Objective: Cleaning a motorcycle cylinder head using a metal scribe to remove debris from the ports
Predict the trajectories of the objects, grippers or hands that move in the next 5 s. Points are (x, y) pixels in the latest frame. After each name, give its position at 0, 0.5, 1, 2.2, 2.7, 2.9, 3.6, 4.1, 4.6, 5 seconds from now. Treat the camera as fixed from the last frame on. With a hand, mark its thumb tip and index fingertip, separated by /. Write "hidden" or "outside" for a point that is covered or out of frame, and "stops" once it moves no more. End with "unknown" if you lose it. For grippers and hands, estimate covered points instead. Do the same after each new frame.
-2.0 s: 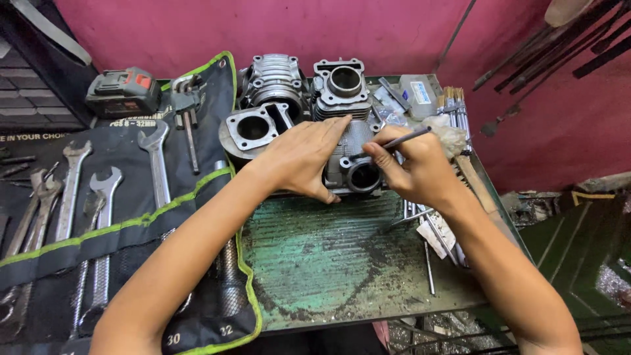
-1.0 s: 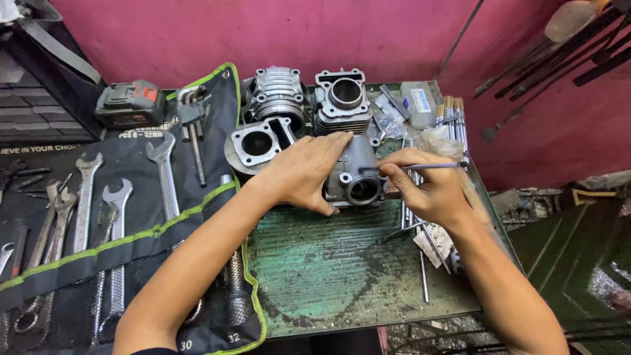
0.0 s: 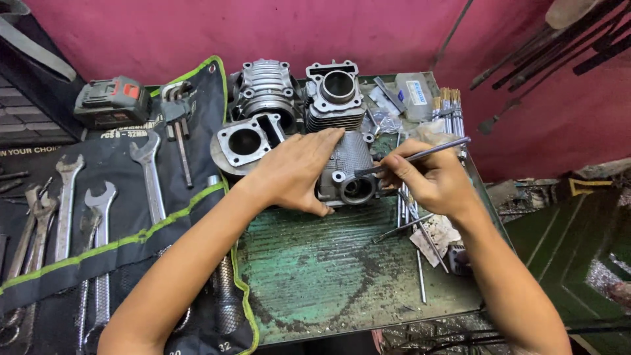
finned metal cylinder head: (344, 169) (345, 168) (345, 168) (347, 169) (349, 178) (349, 166) (336, 142) (337, 149) stops
thin silver brush-like scribe: (414, 157) (430, 152) (418, 150) (440, 143) (453, 160) (445, 159) (388, 169) (422, 159) (391, 154) (390, 158)
left hand: (327, 218)/(340, 131) (328, 216)/(339, 130) (329, 217)/(341, 130) (320, 216)/(348, 138) (334, 204)/(344, 141) (335, 189)/(347, 121) (336, 174)/(324, 100) (325, 189)/(331, 120) (333, 200)/(333, 130) (334, 201)/(336, 128)
right hand: (386, 159)/(381, 172) (398, 152)/(396, 164) (396, 148)/(388, 159) (414, 137)/(404, 147) (431, 145)/(419, 145) (424, 143)/(415, 141) (376, 159)/(370, 144) (403, 145)/(410, 126) (365, 150)/(362, 148) (367, 152)/(365, 152)

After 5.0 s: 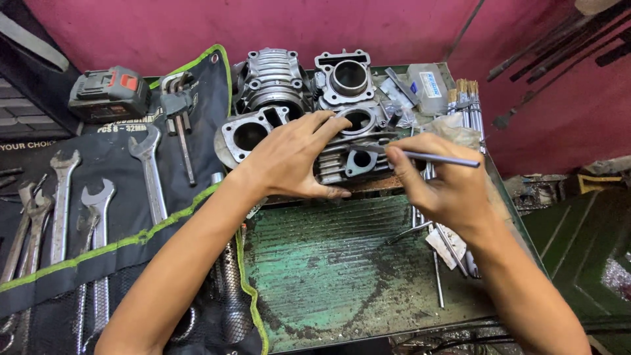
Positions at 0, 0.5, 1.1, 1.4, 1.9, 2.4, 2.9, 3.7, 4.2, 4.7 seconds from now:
thin silver brush-like scribe: (414, 155) (458, 116) (391, 128) (373, 220) (381, 229) (392, 204) (443, 201) (449, 184) (486, 163) (449, 169)
left hand: (348, 201)/(350, 122) (345, 208)/(348, 125) (344, 208)/(347, 123) (341, 211)/(346, 121) (337, 197)/(345, 120) (332, 186)/(335, 117) stops
right hand: (387, 148)/(386, 148) (415, 113)/(421, 124) (366, 142)/(369, 132) (352, 215)/(346, 194) (375, 225)/(357, 210) (374, 200)/(364, 193) (420, 182)/(414, 180) (430, 169)/(421, 168) (463, 145)/(445, 150) (419, 158)/(407, 163)

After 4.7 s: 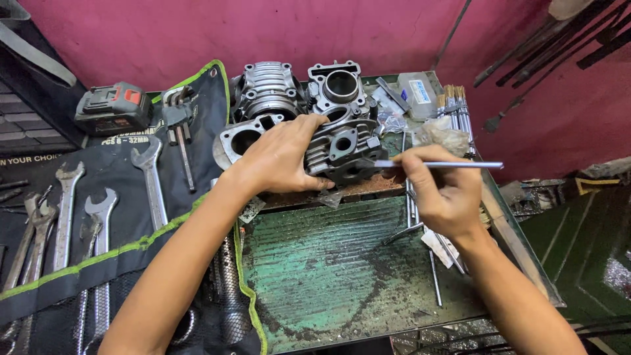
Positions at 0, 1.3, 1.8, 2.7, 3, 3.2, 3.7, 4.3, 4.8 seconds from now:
thin silver brush-like scribe: (434, 165) (441, 101) (425, 104) (434, 102) (444, 98) (435, 104) (438, 104) (445, 100) (442, 100)
right hand: (405, 155)/(394, 160) (422, 98)/(408, 97) (406, 105)/(397, 108) (415, 102)/(410, 108) (433, 95)/(425, 99) (416, 103)/(413, 109) (417, 99)/(410, 106) (433, 93)/(422, 102) (429, 96)/(419, 102)

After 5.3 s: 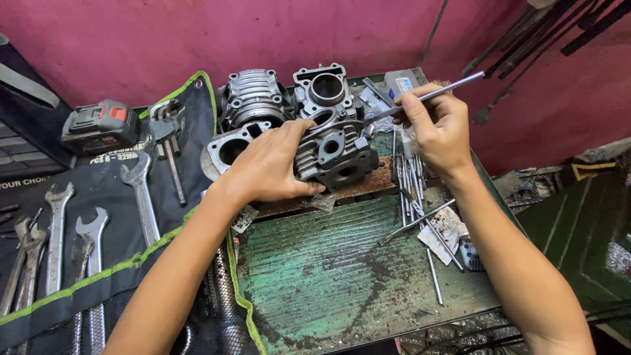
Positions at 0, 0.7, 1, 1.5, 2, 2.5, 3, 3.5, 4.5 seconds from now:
right hand: (407, 92)/(399, 100) (395, 101)/(392, 107) (387, 104)/(386, 112) (391, 102)/(382, 109) (378, 108)/(371, 115) (377, 107)/(376, 114) (375, 110)/(376, 116) (375, 109)/(379, 120) (384, 103)/(384, 119)

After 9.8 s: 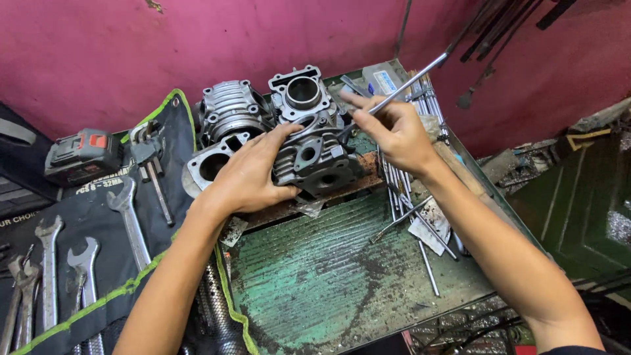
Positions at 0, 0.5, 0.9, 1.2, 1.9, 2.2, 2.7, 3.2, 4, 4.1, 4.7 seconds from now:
thin silver brush-like scribe: (392, 96) (392, 97) (403, 104) (410, 112) (403, 121) (400, 125) (397, 134) (386, 141) (428, 120) (396, 127) (392, 141)
left hand: (297, 195)/(300, 127) (297, 197)/(299, 123) (300, 198)/(300, 120) (317, 188)/(310, 125) (311, 185)/(309, 127) stops
right hand: (355, 111)/(361, 132) (353, 112)/(362, 131) (360, 115)/(364, 130) (371, 116)/(371, 132) (360, 128)/(365, 143) (356, 130)/(361, 140) (355, 134)/(359, 140) (349, 138)/(356, 146) (372, 115)/(373, 131) (352, 136)/(358, 143) (352, 138)/(356, 142)

